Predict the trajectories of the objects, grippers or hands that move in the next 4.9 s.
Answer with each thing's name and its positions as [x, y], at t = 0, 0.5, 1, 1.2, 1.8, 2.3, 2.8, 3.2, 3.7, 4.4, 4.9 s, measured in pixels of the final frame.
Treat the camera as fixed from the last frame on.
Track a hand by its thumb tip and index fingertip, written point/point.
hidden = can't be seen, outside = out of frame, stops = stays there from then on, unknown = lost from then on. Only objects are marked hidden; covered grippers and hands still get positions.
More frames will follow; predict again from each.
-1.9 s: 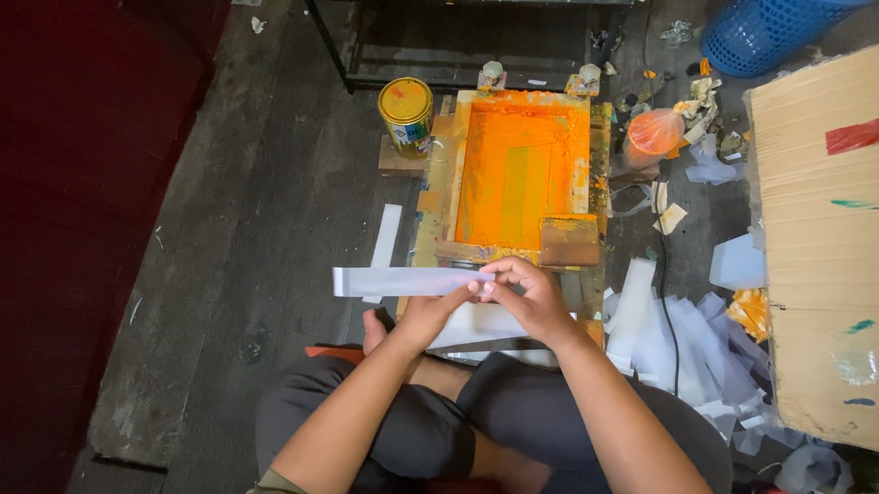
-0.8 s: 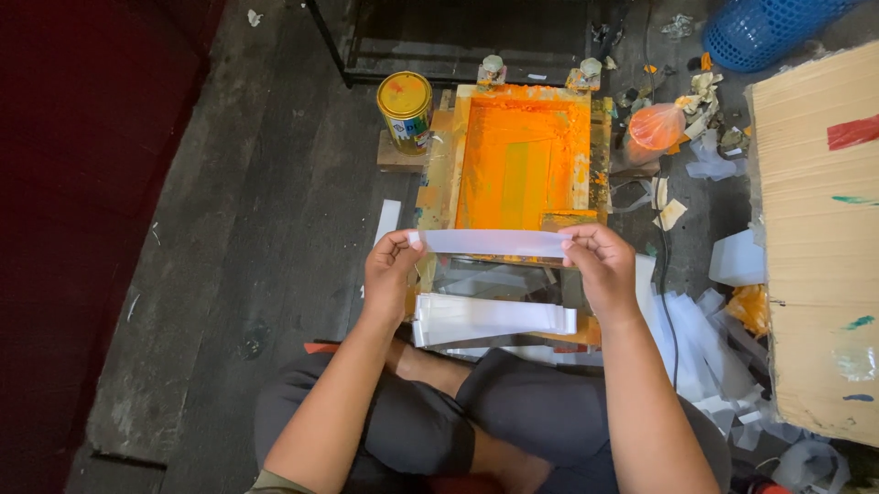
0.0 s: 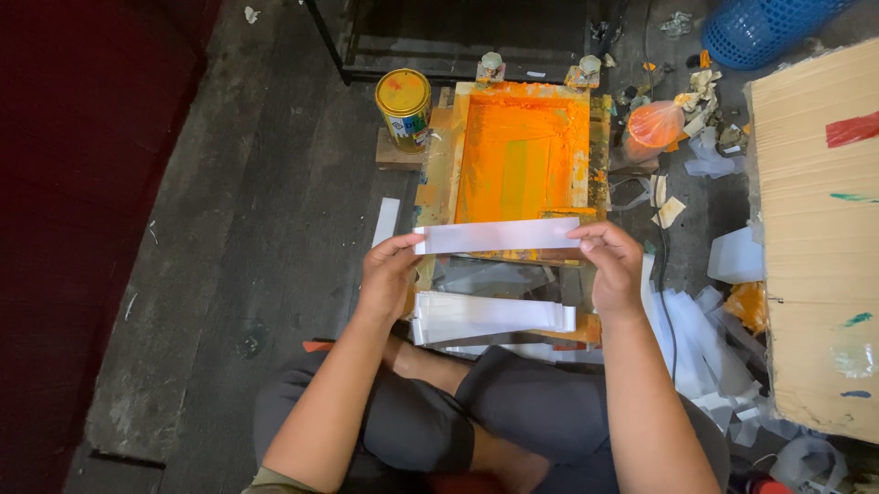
translucent white strip: [497, 236] [513, 224] [542, 267] [539, 276] [542, 270] [512, 257] [482, 249] [469, 244] stops
left hand: [419, 249]/[420, 235] [413, 266]/[426, 227] [445, 276]/[463, 245] [460, 284]/[478, 258] [466, 275]/[474, 257] [434, 248]/[432, 233] [414, 240]/[407, 230] [403, 238]/[393, 227] [401, 235]/[392, 223] [403, 236]/[392, 220] [399, 237]/[383, 217]
right hand: [586, 243]/[572, 231] [624, 242]/[605, 202] [518, 270]/[509, 216] [501, 274]/[493, 221] [506, 269]/[484, 234] [519, 261]/[500, 226] [529, 253]/[509, 225] [533, 245]/[510, 251] [533, 244]/[525, 241] [543, 242]/[535, 228] [541, 241]/[536, 229]

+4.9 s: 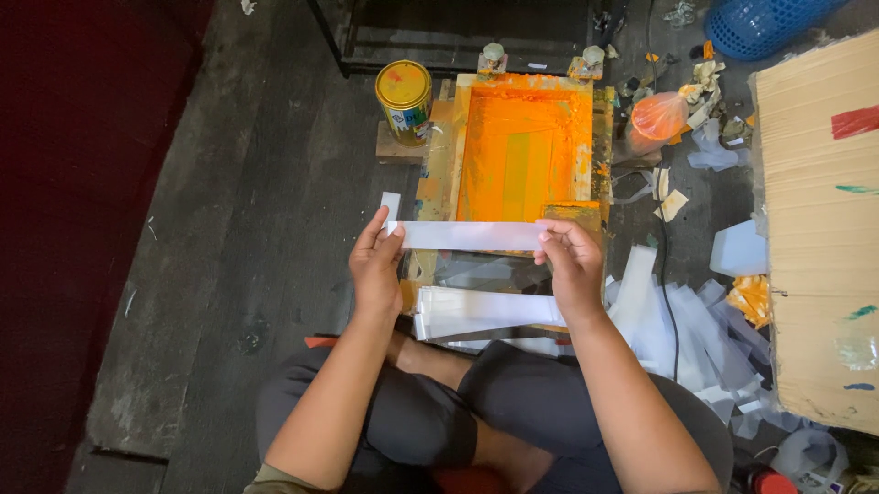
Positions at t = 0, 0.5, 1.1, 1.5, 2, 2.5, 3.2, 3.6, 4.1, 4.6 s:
translucent white strip: [467, 236] [437, 248] [420, 268] [446, 249] [482, 233] [484, 231] [487, 232] [494, 229] [498, 230] [515, 244]
left hand: [400, 232]/[384, 211] [438, 248]/[437, 224] [478, 272]/[469, 262] [449, 250]/[448, 253] [411, 229]/[414, 229] [412, 232]/[411, 223] [410, 238]/[414, 225] [417, 240]/[417, 219] [425, 242]/[417, 223] [438, 249]/[433, 227]
right hand: [544, 235]/[539, 223] [518, 252]/[514, 239] [484, 273]/[478, 260] [524, 251]/[520, 237] [560, 235]/[555, 223] [558, 235]/[554, 224] [566, 236]/[557, 230] [558, 233]/[562, 225] [568, 231]/[579, 206] [548, 250]/[539, 216]

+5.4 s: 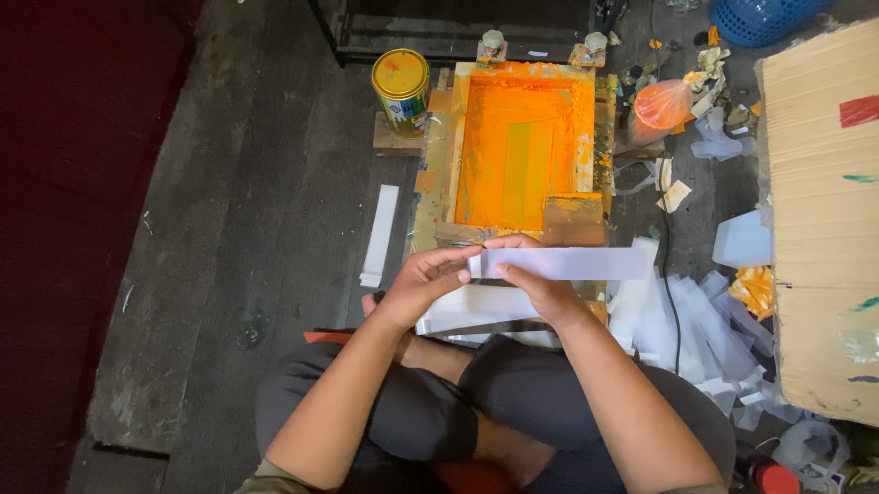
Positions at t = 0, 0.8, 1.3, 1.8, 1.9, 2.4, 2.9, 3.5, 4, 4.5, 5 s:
translucent white strip: [558, 263] [553, 262] [522, 257] [473, 247] [463, 246] [451, 238] [447, 234] [449, 229] [439, 237] [407, 265] [415, 265]
left hand: [472, 276]/[476, 245] [470, 266]/[477, 248] [441, 238]/[442, 232] [396, 226]/[397, 228] [385, 223]/[389, 226] [385, 224]/[378, 218] [383, 222]/[364, 210] [372, 217]/[378, 200] [396, 230]/[413, 206] [479, 269]/[472, 250] [474, 264]/[466, 255]
right hand: [498, 266]/[489, 239] [496, 268]/[487, 250] [502, 261]/[496, 240] [508, 256]/[504, 234] [510, 255]/[504, 235] [516, 247]/[510, 225] [514, 244]/[516, 220] [521, 236]/[521, 228] [518, 241]/[515, 235] [489, 269]/[485, 252] [486, 273]/[481, 250]

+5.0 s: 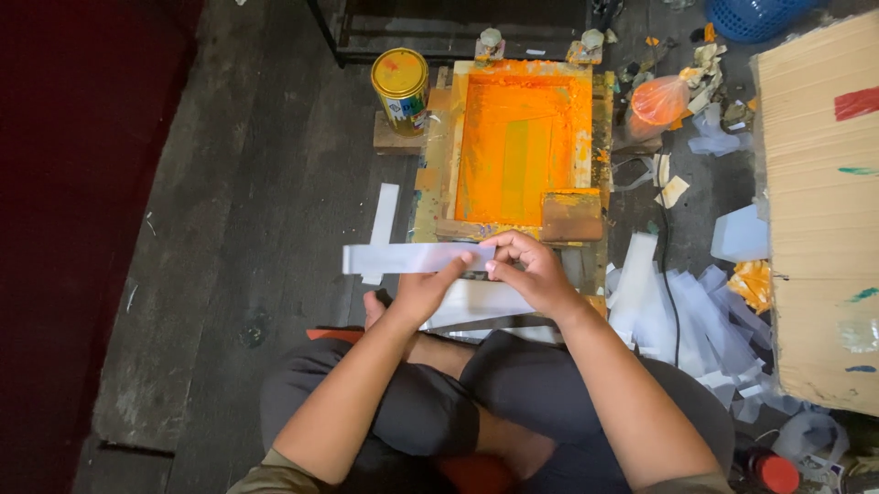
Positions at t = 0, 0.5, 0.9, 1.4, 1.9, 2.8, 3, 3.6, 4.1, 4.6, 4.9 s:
translucent white strip: [418, 258] [467, 241] [472, 262] [422, 263] [371, 222] [369, 226] [370, 230] [369, 226] [375, 229] [366, 227] [378, 220]
left hand: [475, 257]/[468, 248] [414, 234]/[410, 245] [416, 245]/[411, 244] [363, 271]/[363, 258] [368, 267]/[361, 249] [370, 267]/[364, 264] [371, 267]/[364, 259] [381, 271]/[379, 243] [382, 274]/[379, 254] [384, 256]/[374, 228] [395, 248]/[378, 210]
right hand: [488, 265]/[482, 243] [538, 254]/[538, 232] [545, 290]/[545, 283] [494, 267]/[497, 263] [380, 175]/[369, 162] [374, 183]/[377, 186] [375, 188]/[383, 188] [378, 210]/[369, 185] [375, 212]/[374, 188] [346, 197]/[343, 171] [402, 248]/[393, 202]

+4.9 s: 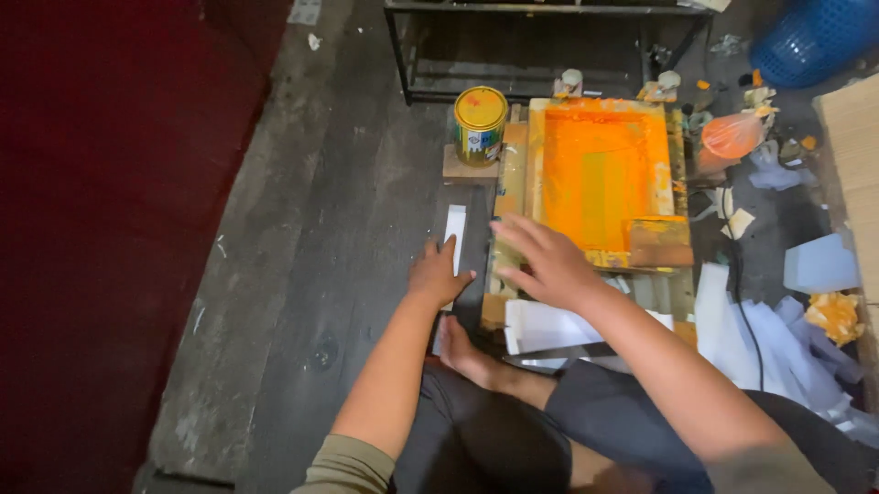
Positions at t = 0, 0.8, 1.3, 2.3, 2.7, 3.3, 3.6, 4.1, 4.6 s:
translucent white strip: [453, 247] [473, 268] stops
stack of white strips: [574, 328] [586, 337] [584, 332] [579, 331] [582, 331] [589, 333] [593, 333] [603, 337] [603, 337]
translucent white strip: hidden hidden hidden hidden hidden hidden hidden [593, 315] [603, 295]
left hand: [473, 274]/[451, 238] [547, 362]/[547, 308] [545, 346]/[542, 310] [540, 342]/[539, 314] [540, 342]/[541, 314] [551, 344]/[554, 315] [552, 341]/[557, 310] [555, 331]/[554, 291] [544, 292]/[529, 265]
right hand: [499, 271]/[492, 226] [626, 357]/[613, 308] [616, 359]/[608, 311] [618, 350]/[608, 320] [621, 349]/[611, 318] [620, 348]/[609, 321] [623, 345]/[610, 317] [629, 331]/[622, 299] [637, 319]/[659, 268]

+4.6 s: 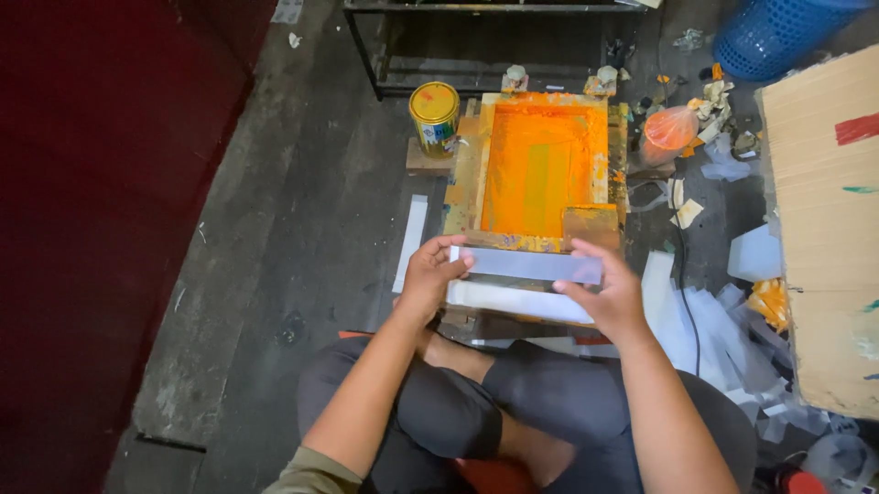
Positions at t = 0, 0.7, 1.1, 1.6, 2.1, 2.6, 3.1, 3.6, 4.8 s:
translucent white strip: [526, 265] [531, 262] [539, 269] [580, 309] [545, 285] [499, 262] [498, 258] [479, 271] [506, 258]
left hand: [473, 261]/[465, 238] [471, 260]/[464, 245] [475, 263]/[470, 249] [516, 298]/[513, 275] [485, 269]/[477, 248] [442, 244]/[431, 230] [440, 245]/[432, 234] [505, 284]/[495, 260] [459, 247]/[460, 254]
right hand: [555, 288]/[578, 241] [587, 267]/[595, 247] [561, 284]/[554, 254] [528, 294]/[518, 275] [551, 282]/[543, 270] [559, 276]/[551, 262] [565, 272]/[558, 255] [545, 284]/[540, 267] [578, 270]/[576, 261]

